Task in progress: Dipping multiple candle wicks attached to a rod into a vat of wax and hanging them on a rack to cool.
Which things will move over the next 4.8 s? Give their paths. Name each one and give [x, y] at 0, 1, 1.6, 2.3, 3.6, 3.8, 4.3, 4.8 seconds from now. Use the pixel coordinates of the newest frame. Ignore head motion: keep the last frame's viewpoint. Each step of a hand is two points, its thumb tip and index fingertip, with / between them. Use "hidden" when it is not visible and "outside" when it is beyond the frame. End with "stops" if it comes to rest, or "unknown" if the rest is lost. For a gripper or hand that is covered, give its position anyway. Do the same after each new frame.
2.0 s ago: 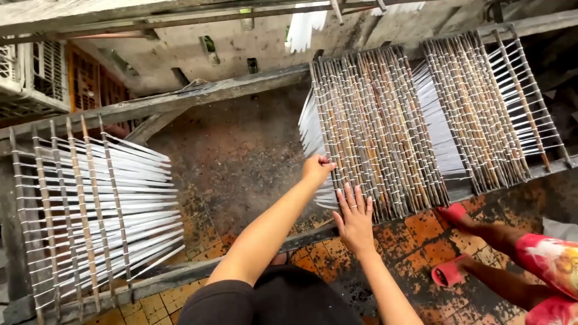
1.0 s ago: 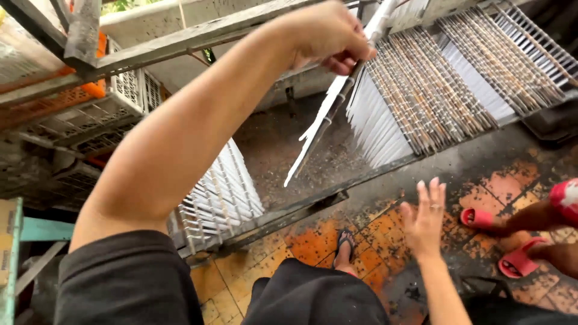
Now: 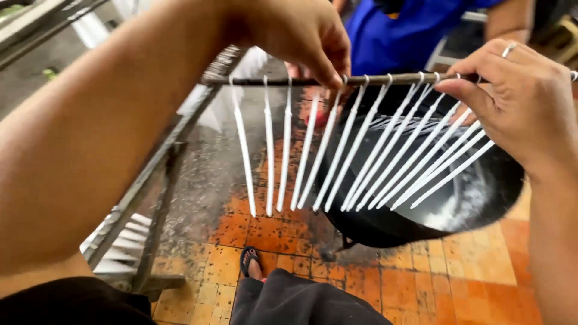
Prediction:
wooden rod with hanging white candle wicks: [375, 108] [540, 81] [554, 81] outside [421, 164] [441, 145] [497, 107] [491, 111]
left hand: [341, 89]/[337, 91] outside [540, 62]/[539, 54] outside [411, 164]/[411, 161] [434, 144]/[432, 138] [499, 96]/[493, 92] [486, 103]/[482, 99]
right hand: [433, 85]/[454, 77] outside outside outside [444, 199]/[443, 197] [445, 200]/[445, 197] [434, 206]/[434, 207] [429, 207]/[430, 211]

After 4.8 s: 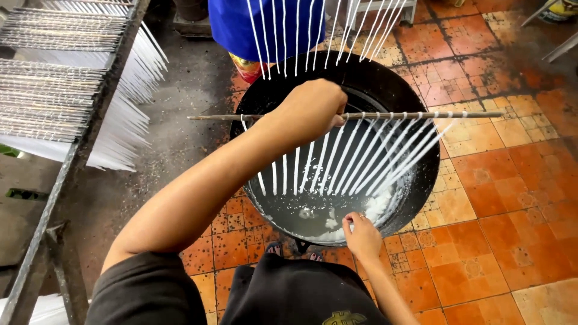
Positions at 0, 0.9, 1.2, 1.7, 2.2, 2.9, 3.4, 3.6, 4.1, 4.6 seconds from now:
wooden rod with hanging white candle wicks: [348, 134] [323, 166] [320, 185] [321, 187] [333, 170] [350, 161] [353, 153] [351, 151] [343, 152] [349, 153]
left hand: [339, 125]/[335, 120] [312, 173]/[315, 171] [307, 191]/[312, 188] [308, 193]/[313, 192] [326, 173]/[324, 170] [342, 156]/[339, 150] [332, 144]/[328, 138] [324, 143]/[321, 128] [270, 130]/[272, 124] [311, 148]/[307, 138]
right hand: [343, 221]/[347, 223] [344, 210]/[346, 211] [344, 206]/[346, 207] [344, 204]/[346, 204] [355, 179]/[361, 164] [381, 155]/[383, 149] [399, 143]/[400, 135] stops

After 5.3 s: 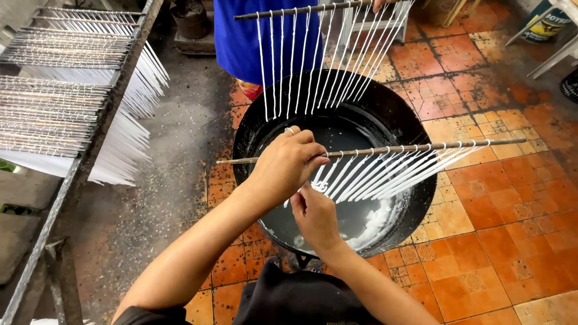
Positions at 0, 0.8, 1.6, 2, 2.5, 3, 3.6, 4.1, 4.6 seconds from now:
wooden rod with hanging white candle wicks: [366, 162] [373, 170] [372, 170] [374, 174] [374, 175] [373, 174] [368, 173] [368, 175] [371, 176]
left hand: [326, 158]/[324, 153] [336, 166]/[333, 159] [331, 165]/[328, 159] [334, 169]/[334, 163] [336, 172]/[334, 165] [334, 169]/[332, 164] [331, 167]/[327, 163] [333, 170]/[335, 150] [355, 171]/[361, 155]
right hand: [296, 193]/[295, 193] [298, 195]/[295, 208] [300, 194]/[299, 176] [301, 195]/[301, 205] [304, 193]/[303, 200] [299, 204]/[305, 196] [415, 168]/[411, 158] [419, 171]/[416, 161] [418, 172]/[415, 163]

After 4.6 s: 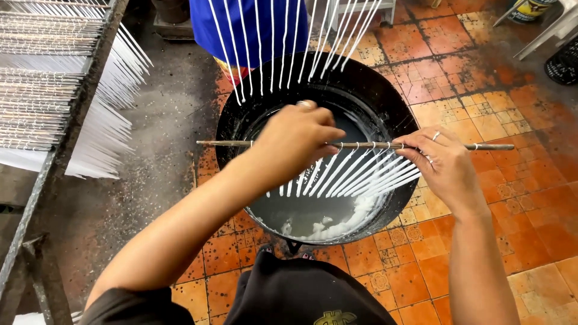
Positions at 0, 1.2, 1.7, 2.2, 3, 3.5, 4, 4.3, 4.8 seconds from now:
wooden rod with hanging white candle wicks: [352, 157] [318, 181] [317, 186] [325, 169] [345, 169] [343, 166] [337, 165] [337, 167] [331, 171]
left hand: [336, 153]/[341, 135] [312, 190]/[310, 187] [312, 193]/[310, 191] [320, 170]/[317, 167] [340, 160]/[338, 154] [362, 154]/[359, 147] [333, 158]/[328, 149] [338, 159]/[333, 150] [327, 167]/[323, 162]
right hand: [399, 151]/[396, 142] [348, 198]/[351, 192] [352, 199]/[352, 194] [359, 201]/[355, 194] [381, 159]/[384, 152] [378, 154]/[380, 147] [375, 155]/[376, 149] [374, 157]/[376, 151] [397, 208]/[385, 216]

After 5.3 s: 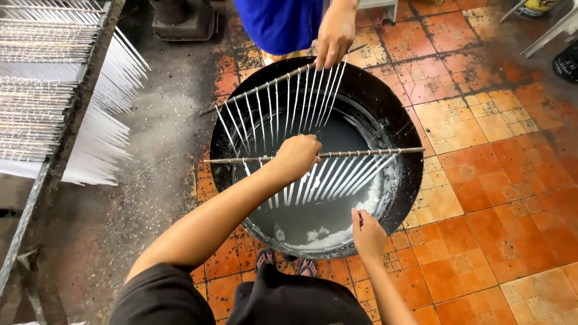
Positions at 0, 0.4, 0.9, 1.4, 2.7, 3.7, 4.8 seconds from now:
wooden rod with hanging white candle wicks: [321, 164] [324, 122] [311, 165] [312, 168] [314, 158] [310, 171] [315, 139]
left hand: [316, 159]/[314, 156] [320, 119]/[316, 117] [301, 173]/[305, 173] [302, 175]/[306, 175] [314, 147]/[307, 143] [279, 163]/[277, 157] [316, 128]/[313, 124]
right hand: [352, 212]/[356, 222] [355, 209]/[357, 225] [354, 208]/[357, 220] [354, 209]/[357, 221] [346, 148]/[351, 131] [340, 162]/[345, 157] [347, 143]/[355, 121]

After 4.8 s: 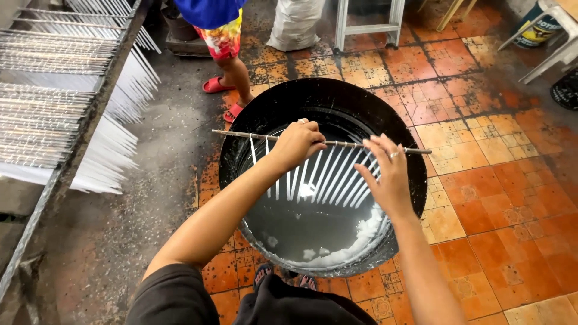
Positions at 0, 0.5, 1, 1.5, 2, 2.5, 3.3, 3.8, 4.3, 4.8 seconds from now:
wooden rod with hanging white candle wicks: [323, 158] [322, 147] [316, 187] [317, 198] [322, 199] [328, 188] [339, 189] [333, 191] [334, 192] [334, 197]
left hand: [325, 147]/[321, 143] [322, 152]/[320, 150] [316, 194]/[315, 190] [315, 203]/[314, 201] [322, 205]/[320, 202] [328, 186]/[324, 183] [341, 182]/[334, 177] [331, 186]/[327, 166] [320, 183]/[316, 174] [328, 183]/[327, 171]
right hand: [355, 163]/[363, 143] [355, 225]/[359, 220] [358, 226]/[361, 222] [357, 224]/[360, 221] [360, 227]/[362, 227] [364, 232]/[365, 239] [365, 187]/[369, 174] [366, 181]/[370, 175] [363, 181]/[367, 175] [363, 184]/[367, 179]

